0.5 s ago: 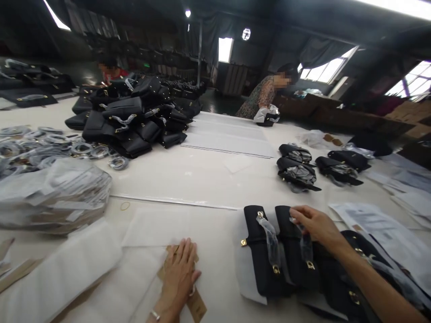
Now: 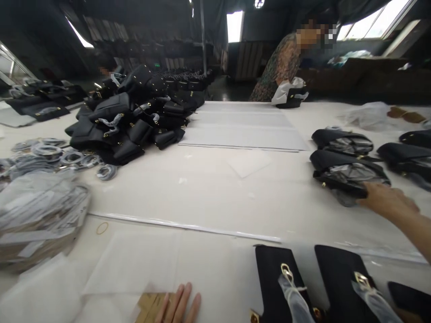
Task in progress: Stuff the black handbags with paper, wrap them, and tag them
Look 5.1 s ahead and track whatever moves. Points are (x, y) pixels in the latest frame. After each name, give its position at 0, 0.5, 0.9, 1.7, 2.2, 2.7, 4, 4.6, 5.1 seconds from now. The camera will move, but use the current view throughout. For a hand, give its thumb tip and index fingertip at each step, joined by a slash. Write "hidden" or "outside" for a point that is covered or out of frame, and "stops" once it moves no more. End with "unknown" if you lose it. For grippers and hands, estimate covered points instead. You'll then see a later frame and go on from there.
black handbag with gold clasp: (347, 175) (361, 165) hidden hidden hidden hidden outside outside hidden
right hand: (352, 190)/(360, 190) (371, 134)/(396, 145) unknown

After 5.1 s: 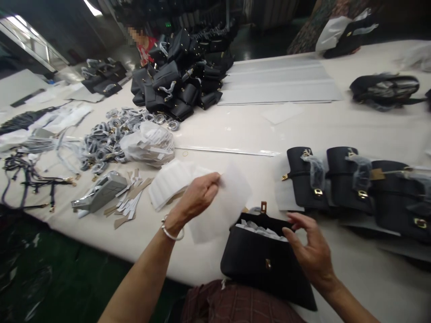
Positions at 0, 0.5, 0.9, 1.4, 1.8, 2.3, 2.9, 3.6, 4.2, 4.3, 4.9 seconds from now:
white foam wrapping sheet: (222, 202) (269, 278) (271, 281) (272, 277) (272, 276) (269, 269) (268, 273) (274, 271) (262, 273) stops
left hand: (213, 184)/(219, 188) (269, 257)/(268, 237) (271, 274)/(261, 241) (268, 265)/(260, 240) (269, 270)/(260, 240) (265, 262)/(259, 236) (260, 260)/(256, 239) (274, 300)/(273, 269) (266, 294)/(273, 268) (267, 296)/(271, 265) (266, 288)/(265, 266)
right hand: (288, 231)/(293, 217) (287, 255)/(277, 239) (277, 258)/(274, 233) (275, 259)/(273, 232) (274, 261)/(271, 232) (272, 259)/(268, 231) (268, 258)/(268, 235) (271, 215)/(274, 208) (270, 251)/(266, 253) (268, 247)/(265, 250) (273, 267)/(265, 262)

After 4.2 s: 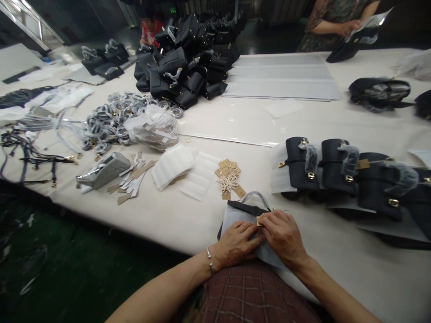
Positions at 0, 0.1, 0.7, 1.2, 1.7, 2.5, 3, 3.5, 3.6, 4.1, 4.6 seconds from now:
black handbag with gold clasp: (255, 231) (256, 231) (255, 231) (257, 231) (256, 232) (257, 232) (256, 231) (260, 230) (259, 229) (260, 229) (262, 226)
white foam wrapping sheet: (256, 240) (258, 240) (257, 240) (258, 239) (257, 240) (258, 240) (257, 239) (260, 237) (260, 236) (263, 237) (268, 234)
left hand: (258, 258)/(266, 237) (259, 259)/(264, 235) (259, 254)/(259, 237) (255, 243)/(257, 237) (258, 251)/(255, 238) (256, 248)/(260, 240) (256, 247)/(261, 240) (258, 247)/(263, 236) (257, 250)/(263, 236) (256, 249)/(264, 234) (257, 256)/(265, 232)
right hand: (264, 222)/(260, 224) (263, 219)/(260, 222) (266, 236)/(259, 232) (263, 234)/(263, 240) (262, 235)/(263, 239) (266, 230)/(263, 236) (265, 231)/(264, 237) (270, 223)/(264, 218) (270, 217)/(267, 211) (279, 233)/(281, 233) (279, 208)/(280, 198)

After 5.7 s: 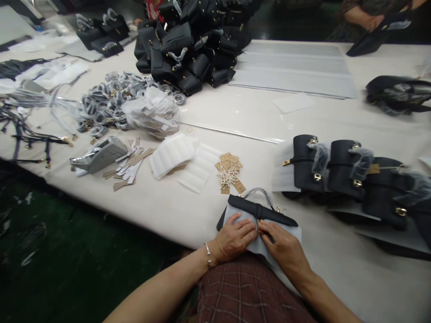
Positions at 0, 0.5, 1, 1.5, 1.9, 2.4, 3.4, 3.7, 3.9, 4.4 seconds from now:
black handbag with gold clasp: (259, 230) (257, 226) (258, 224) (258, 227) (254, 222) (256, 229) stops
brown paper tag with string: hidden hidden hidden hidden (224, 159) (225, 163) (249, 194) (259, 207) (257, 197) (247, 195)
left hand: (250, 239)/(257, 233) (252, 242)/(259, 235) (253, 245)/(256, 237) (240, 237)/(244, 230) (221, 164)/(219, 165) (226, 158)/(222, 163) (275, 208)/(278, 198) (268, 198)/(269, 181) (250, 186)/(251, 183) (248, 191)/(253, 193)
right hand: (264, 233)/(258, 227) (260, 227)/(256, 230) (259, 223)/(261, 228) (297, 234)/(291, 223) (259, 210)/(253, 207) (250, 184)/(248, 171) (262, 215)/(254, 189) (267, 211)/(268, 222) (280, 216)/(286, 226) (260, 200)/(257, 200)

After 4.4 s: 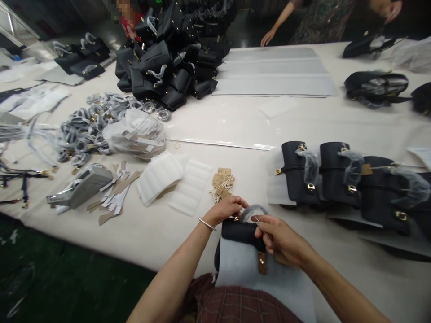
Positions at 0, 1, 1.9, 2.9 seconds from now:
black handbag with gold clasp: (259, 256) (259, 245) (262, 239) (259, 246)
brown paper tag with string: (242, 215) (234, 208) (233, 201) (240, 205)
left hand: (243, 210)/(249, 210) (236, 202)/(235, 205) (232, 194)/(230, 199) (238, 206)/(241, 198)
right hand: (255, 223)/(253, 221) (249, 216)/(249, 207) (249, 203)/(247, 205) (237, 197)/(235, 197)

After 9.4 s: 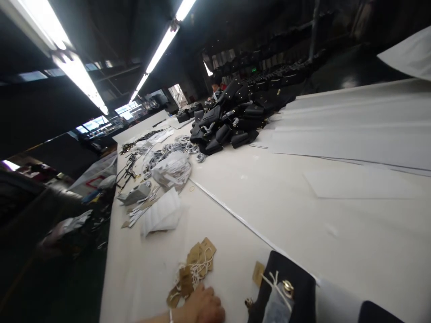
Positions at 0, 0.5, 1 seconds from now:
black handbag with gold clasp: hidden (243, 165) (155, 221)
left hand: (215, 321)/(211, 322) outside outside/(160, 313)

